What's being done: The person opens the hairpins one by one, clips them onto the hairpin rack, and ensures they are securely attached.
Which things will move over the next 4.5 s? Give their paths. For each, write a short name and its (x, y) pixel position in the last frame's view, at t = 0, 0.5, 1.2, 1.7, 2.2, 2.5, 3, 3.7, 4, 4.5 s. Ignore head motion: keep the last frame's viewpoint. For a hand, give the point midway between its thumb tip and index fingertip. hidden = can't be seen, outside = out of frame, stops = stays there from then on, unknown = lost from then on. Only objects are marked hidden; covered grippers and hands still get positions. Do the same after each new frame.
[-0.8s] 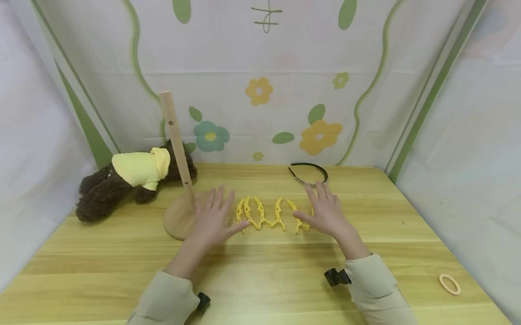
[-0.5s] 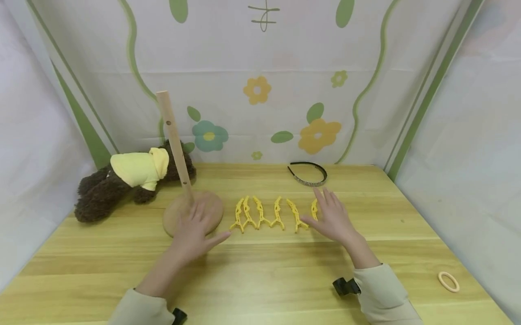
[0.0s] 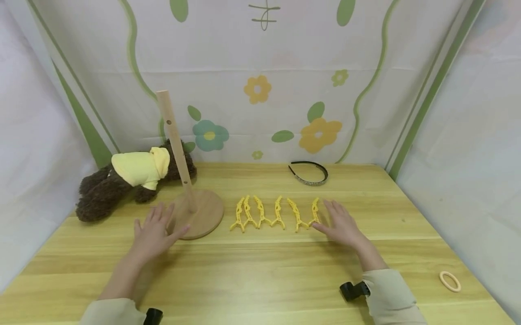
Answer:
yellow hair clip: (315, 213) (315, 213) (317, 211) (318, 210) (318, 207) (308, 196) (276, 186) (224, 193) (209, 199) (196, 203)
right hand: (319, 214) (323, 221) (325, 219) (327, 219) (332, 214) (323, 203) (290, 188) (239, 194) (225, 198) (210, 203)

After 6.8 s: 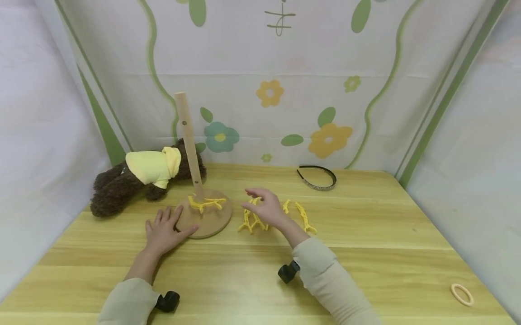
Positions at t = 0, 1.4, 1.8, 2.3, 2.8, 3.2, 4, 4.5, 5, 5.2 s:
yellow hair clip: (304, 217) (304, 217) (306, 216) (308, 215) (310, 215) (313, 206) (272, 192) (242, 187) (216, 192) (210, 192)
right hand: (242, 198) (313, 228) (318, 229) (315, 227) (319, 228) (326, 216) (284, 196) (254, 190) (225, 194) (217, 195)

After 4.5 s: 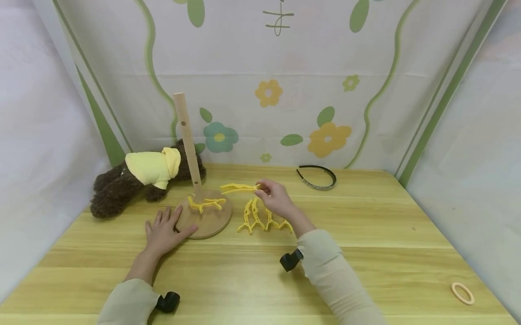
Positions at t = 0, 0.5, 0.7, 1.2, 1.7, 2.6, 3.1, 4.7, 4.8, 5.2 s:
yellow hair clip: (241, 188) (215, 192) (209, 193) (203, 192) stops
yellow hair clip: (286, 224) (286, 224) (286, 224) (286, 224) (286, 224) (286, 224) (286, 224) (291, 213) (291, 213) (295, 211)
right hand: (253, 190) (225, 195) (217, 195) (213, 194) (210, 196) (223, 191) (268, 202) (298, 224) (298, 224) (306, 217)

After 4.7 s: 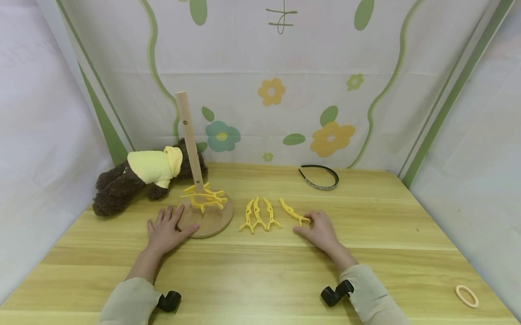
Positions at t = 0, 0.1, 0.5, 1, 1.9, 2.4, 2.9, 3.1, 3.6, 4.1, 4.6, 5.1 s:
yellow hair clip: (293, 213) (293, 213) (297, 212) (294, 195) (255, 178) (224, 178) (201, 182) (199, 182) (202, 180) stops
right hand: (300, 224) (300, 225) (308, 218) (307, 201) (271, 181) (240, 180) (217, 181) (214, 180) (213, 180) (214, 178) (238, 179) (269, 202)

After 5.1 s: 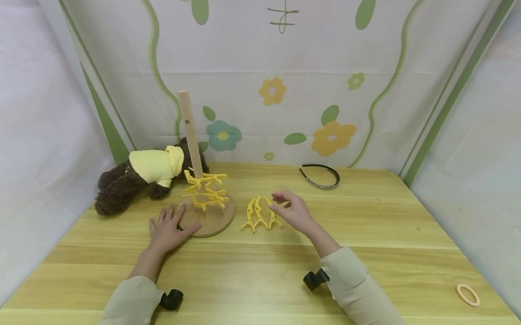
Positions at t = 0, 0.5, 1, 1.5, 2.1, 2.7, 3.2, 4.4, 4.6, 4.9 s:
yellow hair clip: (271, 212) (271, 212) (272, 210) (279, 211) (284, 207) (288, 189) (262, 166) (201, 162) stops
right hand: (270, 201) (278, 217) (279, 223) (287, 221) (294, 214) (300, 192) (277, 172) (213, 164) stops

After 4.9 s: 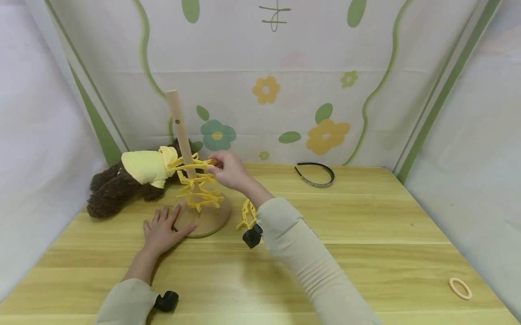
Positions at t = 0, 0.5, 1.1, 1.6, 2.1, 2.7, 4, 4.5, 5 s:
yellow hair clip: (252, 211) (252, 211) (252, 211) (252, 211) (252, 211) (253, 210) (269, 206) (278, 188) (272, 170)
right hand: (205, 165) (205, 164) (220, 161) (247, 191) (259, 211) (259, 223) (280, 211) (293, 192) (291, 170)

